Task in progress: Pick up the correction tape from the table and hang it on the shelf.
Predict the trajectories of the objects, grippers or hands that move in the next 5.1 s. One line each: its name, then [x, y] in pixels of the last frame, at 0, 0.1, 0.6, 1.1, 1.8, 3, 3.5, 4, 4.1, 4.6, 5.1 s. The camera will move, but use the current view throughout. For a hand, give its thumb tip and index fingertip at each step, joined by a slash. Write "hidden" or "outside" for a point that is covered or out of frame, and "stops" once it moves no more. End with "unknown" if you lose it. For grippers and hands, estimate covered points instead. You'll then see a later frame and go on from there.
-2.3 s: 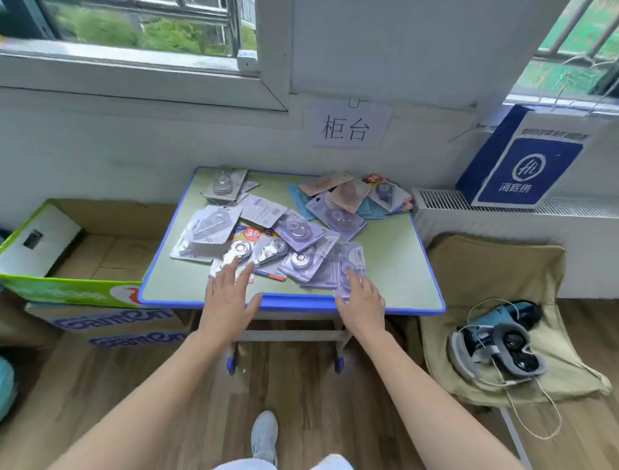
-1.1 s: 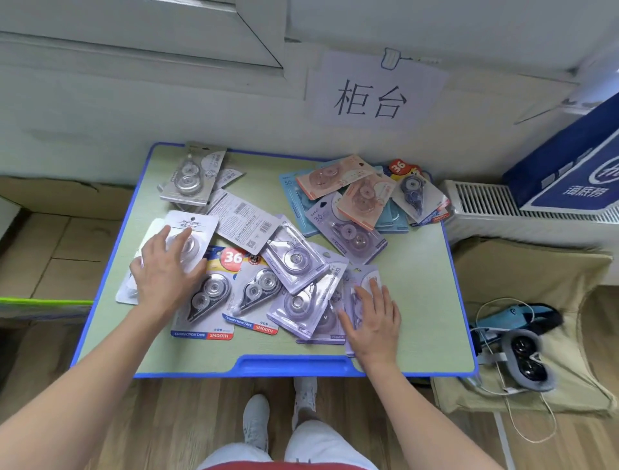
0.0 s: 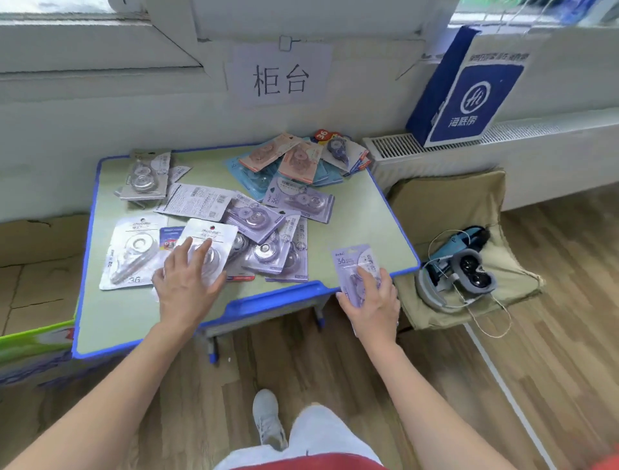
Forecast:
white correction tape pack: [203, 255] [226, 261] [397, 407] outside outside hidden hidden outside outside outside outside
purple correction tape pack: [358, 279] [375, 294] outside outside hidden hidden hidden hidden hidden hidden hidden
left hand: [223, 274]/[207, 243] [247, 283]/[234, 250] [424, 455]/[424, 401] outside outside unknown
right hand: [340, 294]/[358, 271] [356, 310]/[377, 286] outside outside unknown

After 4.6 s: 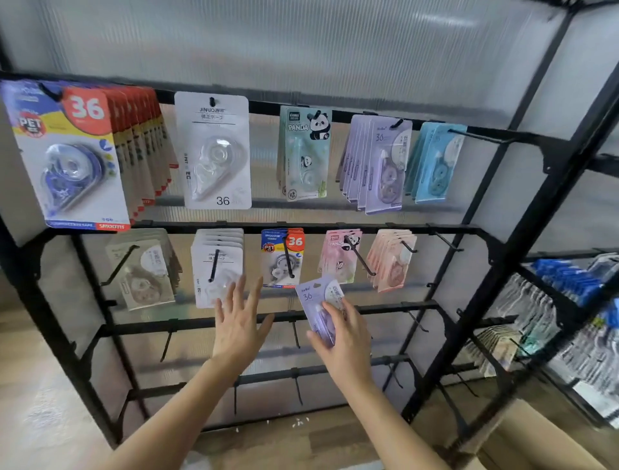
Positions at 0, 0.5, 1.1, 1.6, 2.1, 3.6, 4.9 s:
purple correction tape pack: [323, 309] [367, 282] [405, 171] [391, 165] [385, 168] stops
left hand: [271, 309]/[255, 271] [309, 280]/[302, 238] [319, 252]/[311, 226] [315, 251]/[304, 226] [310, 251]/[300, 227] unknown
right hand: [309, 333]/[323, 307] [347, 304]/[366, 277] [386, 183]/[407, 160] [366, 177]/[390, 153] [354, 220]/[395, 184] unknown

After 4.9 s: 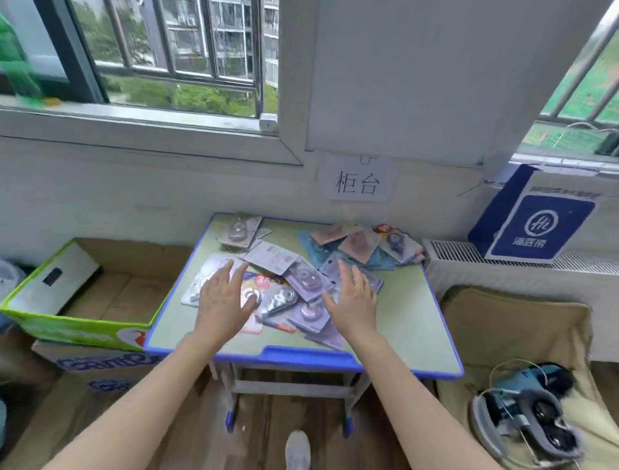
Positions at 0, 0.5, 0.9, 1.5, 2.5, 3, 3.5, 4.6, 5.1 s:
gray correction tape pack: [239, 231] [239, 231] [245, 228] [247, 226] [328, 315] outside hidden hidden hidden
pink correction tape pack: [360, 244] [360, 244] [364, 238] [363, 245] [436, 386] outside hidden hidden hidden
left hand: [254, 292]/[243, 260] [256, 239]/[248, 219] [255, 237]/[248, 219] [256, 238]/[251, 222] [334, 344]/[333, 308] outside unknown
right hand: [325, 289]/[343, 258] [336, 242]/[353, 225] [342, 243]/[363, 233] [341, 251]/[364, 237] [403, 402]/[437, 375] outside unknown

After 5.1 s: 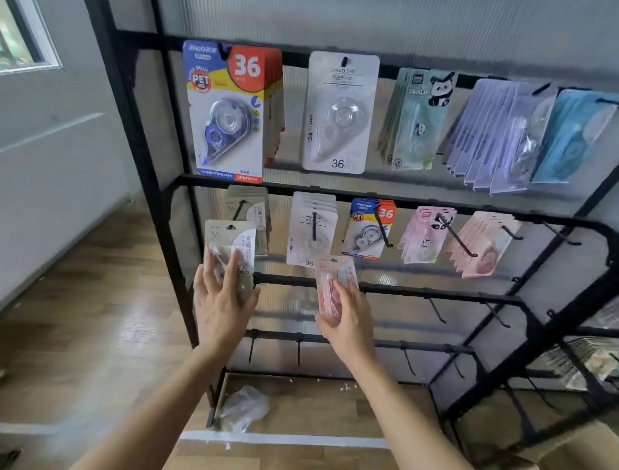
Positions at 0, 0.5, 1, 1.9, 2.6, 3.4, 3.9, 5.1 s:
gray correction tape pack: [229, 260] [234, 250] [242, 221] [246, 231] stops
pink correction tape pack: [338, 289] [348, 279] [342, 271] [382, 305] [521, 361] [562, 280] [565, 261] [545, 253]
left hand: [257, 290]/[232, 250] [262, 278]/[239, 236] [262, 252]/[248, 207] [314, 291]/[306, 246] [411, 338]/[409, 286] [481, 273]/[482, 227] [483, 249]/[489, 212] [476, 269]/[492, 229]
right hand: [317, 316]/[334, 280] [325, 306]/[342, 271] [323, 300]/[346, 269] [355, 328]/[380, 292] [466, 379]/[494, 338] [504, 306]/[531, 269] [499, 290]/[528, 256] [490, 287]/[502, 253]

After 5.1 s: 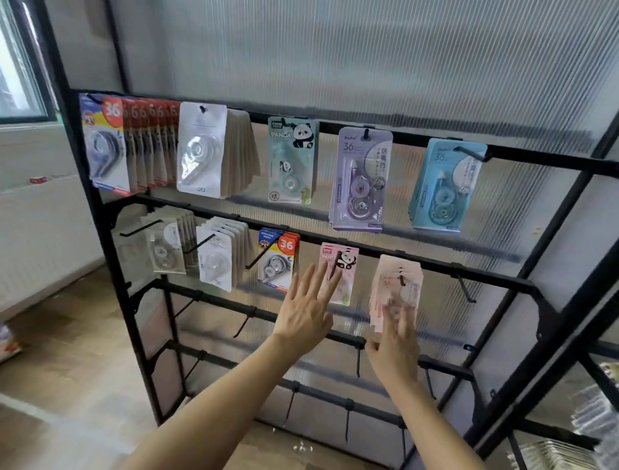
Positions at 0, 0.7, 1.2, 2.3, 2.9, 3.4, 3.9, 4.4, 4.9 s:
left hand: [330, 306]/[336, 264] outside/[176, 406] outside unknown
right hand: [368, 335]/[386, 299] outside/[295, 426] outside unknown

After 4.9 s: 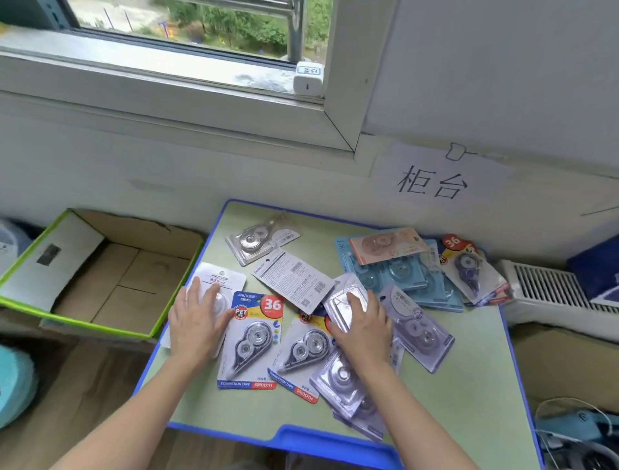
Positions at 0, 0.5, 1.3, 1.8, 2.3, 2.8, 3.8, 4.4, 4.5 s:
white correction tape pack: [205, 308] [169, 332] outside hidden hidden hidden hidden hidden hidden
purple correction tape pack: [352, 308] [359, 367] outside hidden hidden hidden hidden hidden hidden
left hand: [231, 308]/[214, 287] [201, 328]/[185, 298] outside unknown
right hand: [330, 315]/[351, 288] [334, 375]/[371, 345] outside unknown

